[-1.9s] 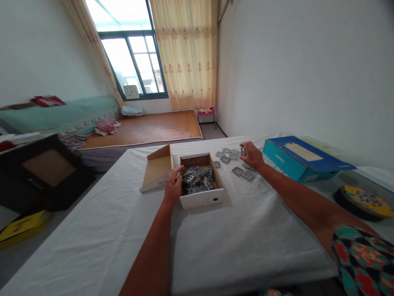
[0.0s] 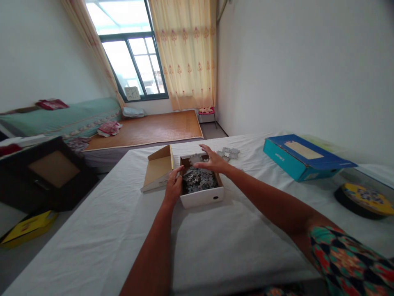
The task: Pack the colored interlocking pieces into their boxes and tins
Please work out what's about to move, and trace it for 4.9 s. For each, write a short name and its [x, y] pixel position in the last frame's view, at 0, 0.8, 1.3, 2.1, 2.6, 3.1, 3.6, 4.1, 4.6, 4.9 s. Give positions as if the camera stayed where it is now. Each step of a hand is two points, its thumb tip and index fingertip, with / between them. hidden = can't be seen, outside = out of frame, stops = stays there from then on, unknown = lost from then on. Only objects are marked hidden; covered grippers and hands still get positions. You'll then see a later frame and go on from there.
bunch of gray puzzle pieces: [230, 153] [228, 152] [221, 156] [215, 144] hidden hidden hidden hidden hidden hidden
small bunch of gray puzzle pieces: [218, 163] [218, 163] [218, 163] [218, 163] [218, 163] [220, 166] [226, 166] [223, 168] [226, 167] [226, 165]
right hand: [197, 161]/[200, 145] [227, 161]/[227, 148] [221, 162]/[220, 154] [209, 148]/[213, 144] [219, 171]/[220, 155] [219, 173]/[218, 164] [231, 167]/[230, 160] [219, 173]/[220, 165] [225, 170]/[225, 167] [228, 168]/[227, 166]

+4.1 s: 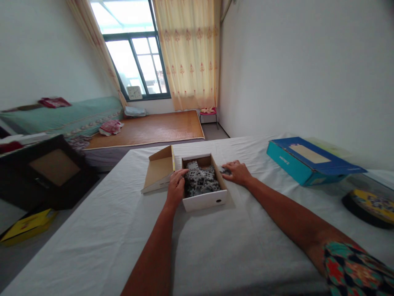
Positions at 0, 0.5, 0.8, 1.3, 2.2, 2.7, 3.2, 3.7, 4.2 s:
white cardboard box: [203, 184] [203, 184] [203, 184] [203, 184] [203, 184] [203, 184] [203, 184] [203, 184] [207, 198]
yellow and white box lid: [159, 170] [159, 170] [159, 170] [159, 170] [159, 170] [158, 171] [165, 132] [199, 162] [201, 176]
small bunch of gray puzzle pieces: [226, 171] [229, 169] [229, 168] [225, 140] hidden hidden hidden hidden hidden
left hand: [183, 178]/[189, 172] [183, 178]/[189, 172] [183, 178]/[189, 172] [183, 179]/[189, 172] [183, 181]/[189, 170] [173, 180]/[171, 171] [169, 173]/[162, 167] [156, 169]/[159, 166] [178, 171]/[176, 168]
right hand: [222, 175]/[222, 168] [228, 172]/[228, 170] [231, 170]/[230, 168] [220, 146]/[220, 149] [209, 173]/[204, 164] [208, 172]/[203, 168] [207, 155]/[203, 150] [216, 166]/[214, 157] [218, 176]/[215, 165]

